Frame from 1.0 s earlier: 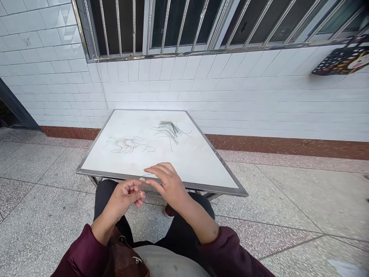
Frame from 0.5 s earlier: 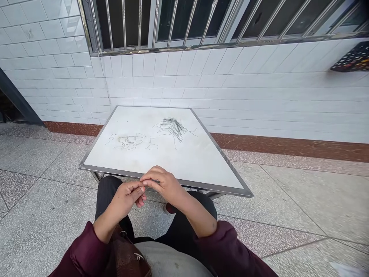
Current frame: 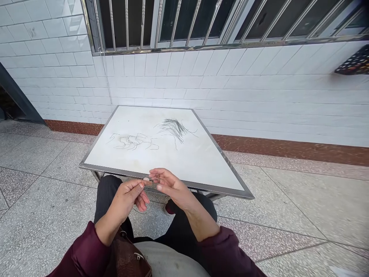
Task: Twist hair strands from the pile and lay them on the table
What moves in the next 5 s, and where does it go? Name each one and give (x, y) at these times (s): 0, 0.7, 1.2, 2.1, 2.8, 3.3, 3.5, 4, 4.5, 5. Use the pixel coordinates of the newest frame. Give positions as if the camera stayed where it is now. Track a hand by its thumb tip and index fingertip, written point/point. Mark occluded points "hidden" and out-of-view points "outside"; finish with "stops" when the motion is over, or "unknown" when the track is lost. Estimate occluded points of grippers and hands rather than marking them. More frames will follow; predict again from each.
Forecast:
thin hair strand: (148, 182) (146, 189) (148, 187) (147, 190) (147, 190) (145, 190) (146, 188) (144, 186) (152, 172) (165, 160)
left hand: (147, 182)/(150, 189) (156, 187)/(153, 201) (156, 185)/(155, 196) (157, 187)/(156, 199) (158, 190)/(157, 201) (157, 191)/(155, 202) (155, 191)/(154, 200) (145, 191)/(150, 192) (153, 196)/(148, 182) (130, 186)/(130, 181)
right hand: (157, 184)/(151, 171) (149, 185)/(145, 183) (150, 182)/(147, 181) (150, 183)/(149, 183) (150, 186)/(149, 184) (147, 186)/(146, 186) (147, 184)/(146, 182) (148, 183)/(143, 182) (156, 169)/(154, 169) (170, 154)/(169, 155)

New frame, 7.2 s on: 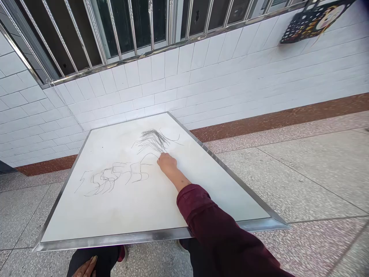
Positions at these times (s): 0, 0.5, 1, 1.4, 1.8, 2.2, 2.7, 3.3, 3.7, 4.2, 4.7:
thin hair strand: (161, 152) (158, 151) (147, 177) (107, 262) outside outside outside outside outside outside outside
right hand: (157, 159)/(160, 156) (159, 154)/(157, 152) (151, 181)/(147, 177) (125, 262)/(108, 265) outside outside outside/(119, 274) outside outside/(114, 275) (143, 264)/(153, 238) outside

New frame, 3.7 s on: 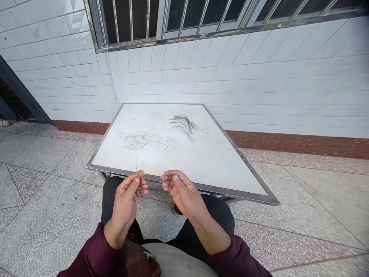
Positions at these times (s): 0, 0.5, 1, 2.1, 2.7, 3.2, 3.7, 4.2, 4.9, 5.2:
thin hair strand: (153, 179) (139, 178) (148, 185) (161, 189) (175, 194) (160, 187) (157, 183) (152, 188) (149, 182) (154, 190)
left hand: (139, 178)/(142, 173) (140, 180)/(137, 168) (147, 183)/(138, 169) (145, 183)/(140, 172) (136, 177)/(137, 171) (142, 182)/(139, 171) (138, 180)/(133, 168) (151, 186)/(145, 173) (148, 186)/(141, 170) (154, 190)/(147, 173)
right hand: (173, 175)/(165, 174) (188, 171)/(200, 159) (154, 190)/(148, 180) (166, 179)/(161, 183) (169, 178)/(164, 183) (167, 184)/(161, 189) (169, 183)/(163, 187) (157, 191)/(152, 189) (156, 193)/(150, 187) (156, 188)/(153, 187)

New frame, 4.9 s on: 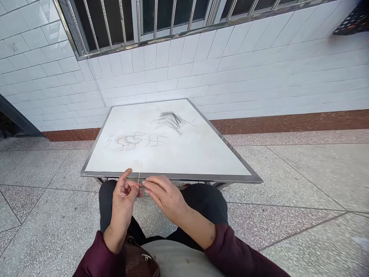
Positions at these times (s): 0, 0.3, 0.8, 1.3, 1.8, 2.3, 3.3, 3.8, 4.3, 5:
thin hair strand: (140, 180) (144, 188) (143, 189) (144, 191) (149, 182) (146, 185) (146, 186) (146, 189) stops
left hand: (139, 184)/(131, 171) (144, 187)/(137, 172) (144, 186)/(138, 173) (146, 189)/(141, 176) (143, 186)/(136, 174) (141, 185)/(135, 174) (140, 187)/(136, 173) (141, 187)/(138, 174) stops
right hand: (147, 190)/(141, 185) (146, 185)/(143, 185) (146, 186)/(145, 189) (146, 187)/(145, 191) (160, 173)/(153, 173) (154, 184)/(148, 184) (154, 187)/(150, 191) (154, 190)/(149, 194) (155, 189)/(149, 193) (148, 184)/(143, 185)

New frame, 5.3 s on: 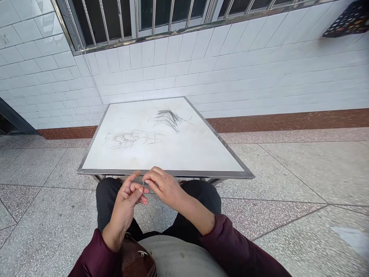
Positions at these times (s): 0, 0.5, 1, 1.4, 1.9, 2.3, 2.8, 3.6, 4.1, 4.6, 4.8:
thin hair strand: (143, 185) (149, 182) (149, 180) (151, 182) (151, 178) (152, 176) (149, 177) (144, 174) (139, 177) (136, 181) (136, 184)
left hand: (143, 186)/(140, 173) (153, 192)/(146, 175) (149, 181)/(147, 168) (153, 184)/(151, 171) (153, 176)/(149, 165) (153, 178)/(147, 166) (150, 178)/(144, 165) (146, 178)/(139, 164) (140, 177)/(133, 165) (133, 175)/(127, 163) (133, 174)/(126, 162)
right hand: (149, 180)/(144, 182) (155, 171)/(151, 173) (155, 169)/(150, 172) (155, 170)/(150, 173) (156, 167)/(151, 170) (156, 168)/(152, 170) (152, 171)/(148, 174) (156, 167)/(152, 166) (142, 185)/(144, 182) (141, 187)/(140, 187) (140, 188)/(140, 189)

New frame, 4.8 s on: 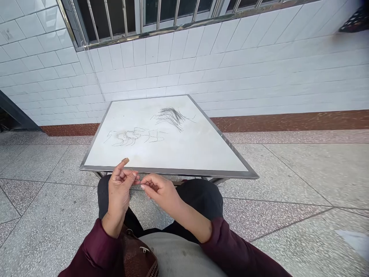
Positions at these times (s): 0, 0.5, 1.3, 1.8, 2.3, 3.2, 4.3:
thin hair strand: (138, 181) (137, 178) (134, 173) (135, 177) (137, 177) (143, 180) (139, 172)
left hand: (135, 171)/(128, 159) (133, 171)/(126, 159) (135, 171)/(128, 160) (137, 173)/(130, 161) (139, 175)/(133, 161) (142, 177)/(137, 163) (137, 175)/(131, 162)
right hand: (142, 185)/(142, 186) (142, 184)/(142, 185) (141, 184)/(143, 186) (142, 187)/(143, 188) (143, 187)/(144, 191) (151, 187)/(142, 188) (157, 174)/(150, 174)

